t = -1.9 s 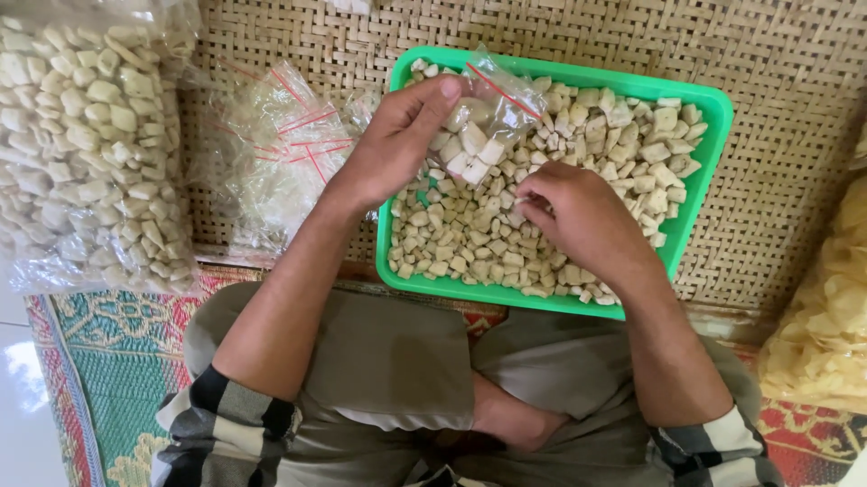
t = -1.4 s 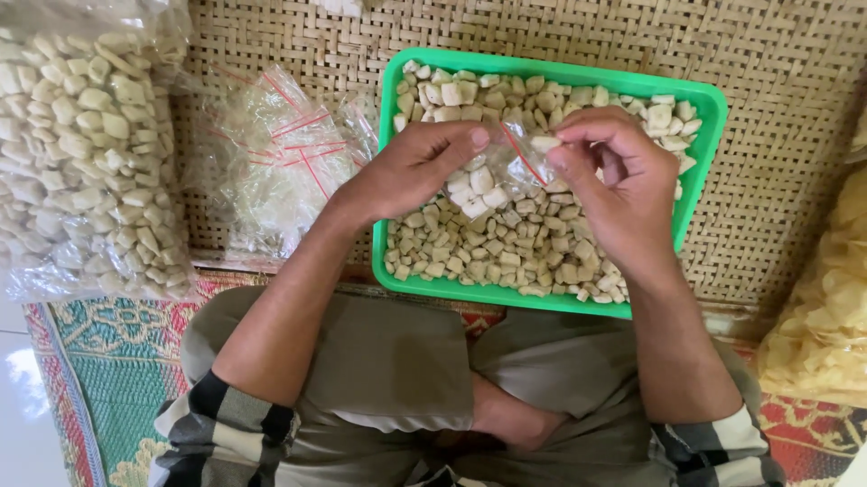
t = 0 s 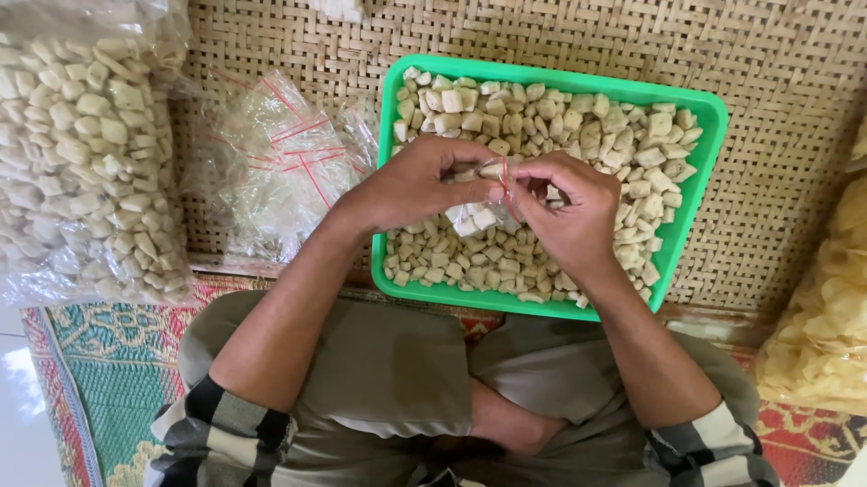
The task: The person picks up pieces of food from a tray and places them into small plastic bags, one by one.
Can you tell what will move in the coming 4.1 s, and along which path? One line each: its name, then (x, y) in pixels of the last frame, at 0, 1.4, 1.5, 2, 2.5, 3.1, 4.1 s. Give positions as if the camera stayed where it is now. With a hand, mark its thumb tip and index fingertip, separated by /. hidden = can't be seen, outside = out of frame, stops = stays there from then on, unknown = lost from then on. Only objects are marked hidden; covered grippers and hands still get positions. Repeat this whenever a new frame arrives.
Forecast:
small clear zip bag with red seal: (485, 196) (484, 188) (481, 162) (475, 125) (481, 129) (491, 153) (487, 186)
small cream food piece: hidden hidden hidden hidden hidden (548, 154) (504, 172)
left hand: (492, 188)/(502, 180) (477, 168)/(489, 168) (475, 141)/(486, 141) (460, 110)/(467, 107) (464, 117)/(471, 114) (475, 148)/(488, 145) (478, 161)/(499, 161)
right hand: (505, 177)/(511, 172) (531, 179)/(509, 165) (552, 153)/(537, 128) (463, 260)/(450, 242) (448, 241)/(441, 227) (550, 170)/(559, 144) (530, 173)/(515, 163)

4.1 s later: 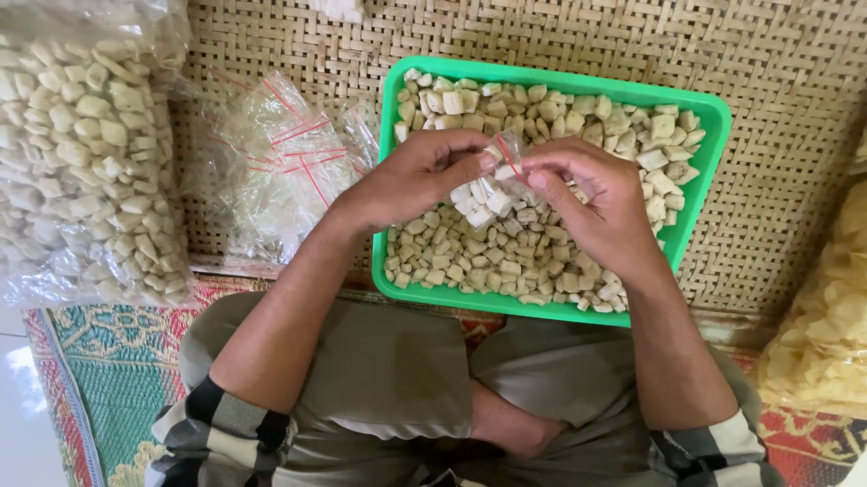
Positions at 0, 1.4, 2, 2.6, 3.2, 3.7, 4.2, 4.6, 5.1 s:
small clear zip bag with red seal: (489, 185) (486, 188) (486, 193) (486, 198) (490, 159) (475, 122) (471, 129) (476, 132) (485, 173)
small cream food piece: (507, 172) (485, 169) (480, 170) hidden hidden hidden hidden hidden hidden
small cream food piece: hidden hidden hidden hidden hidden hidden hidden (469, 216) (523, 171)
left hand: (480, 160)/(501, 160) (488, 192)/(501, 171) (481, 189)/(501, 165) (478, 172)/(502, 171) (478, 165)/(488, 146) (467, 133)/(474, 116) (467, 137)/(476, 122) (466, 150)/(481, 117) (477, 186)/(496, 162)
right hand: (533, 172)/(517, 162) (516, 191)/(505, 181) (520, 187)/(504, 179) (510, 199)/(504, 191) (545, 153)/(551, 119) (433, 260)/(410, 230) (423, 249)/(414, 226) (469, 228)/(470, 210) (530, 181)/(533, 161)

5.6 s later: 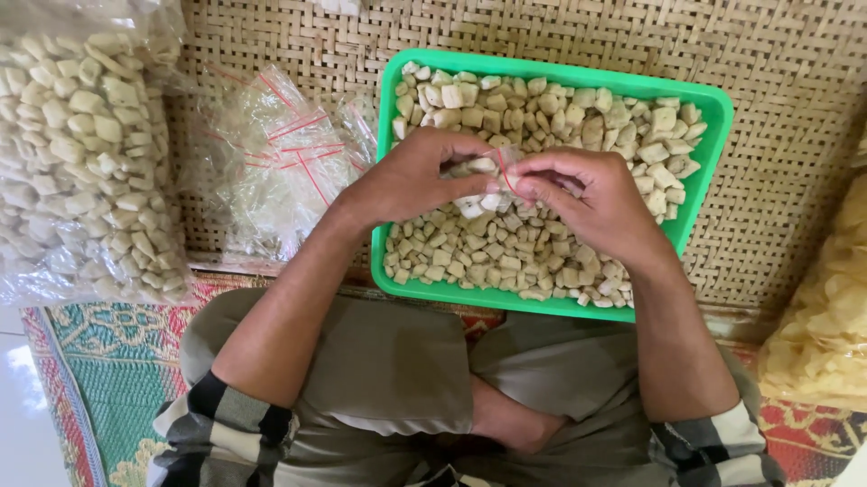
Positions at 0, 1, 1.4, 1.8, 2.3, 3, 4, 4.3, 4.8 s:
small clear zip bag with red seal: (486, 184) (479, 192) (479, 196) (478, 194) (480, 200) (486, 195) (477, 123) (475, 129) (479, 155)
rectangular cream food piece: hidden hidden hidden hidden hidden hidden hidden (464, 228) (529, 145)
left hand: (487, 188)/(499, 167) (484, 186)/(498, 165) (483, 217)/(500, 162) (481, 213)/(497, 165) (488, 199)/(499, 187) (481, 195)/(496, 182) (469, 126)/(481, 108) (455, 100)/(485, 106) (483, 184)/(496, 147)
right hand: (523, 183)/(508, 174) (512, 200)/(505, 191) (509, 203)/(503, 194) (508, 201)/(504, 189) (511, 196)/(500, 190) (526, 185)/(510, 177) (445, 236)/(440, 218) (471, 238)/(475, 232) (538, 162)/(551, 142)

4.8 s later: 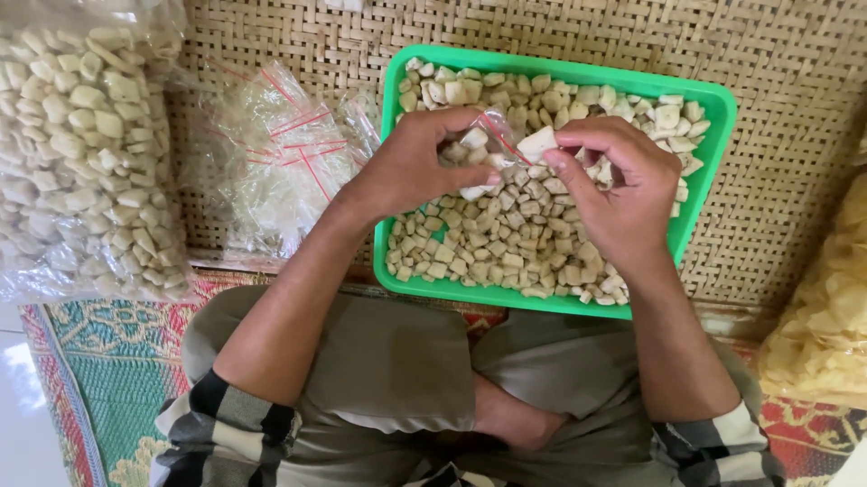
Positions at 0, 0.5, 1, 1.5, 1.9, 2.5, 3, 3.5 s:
small clear zip bag with red seal: (485, 153) (492, 169) (492, 187) (485, 202) (487, 202) (492, 186) stops
rectangular cream food piece: (536, 143) (530, 157) (510, 157) (511, 157) (512, 158) (514, 159) (514, 155) (519, 165)
left hand: (489, 182)/(503, 145) (492, 192)/(507, 159) (508, 183)/(515, 176) (507, 168)/(504, 194) (505, 153)/(503, 189) (483, 194)/(504, 147) (483, 192)/(498, 165) (495, 186)/(499, 157)
right hand: (545, 160)/(560, 140) (544, 169)/(547, 149) (519, 165)/(518, 155) (520, 186)/(508, 168) (518, 191)/(510, 170) (529, 166)/(529, 157) (526, 165)/(531, 156) (534, 176)/(538, 169)

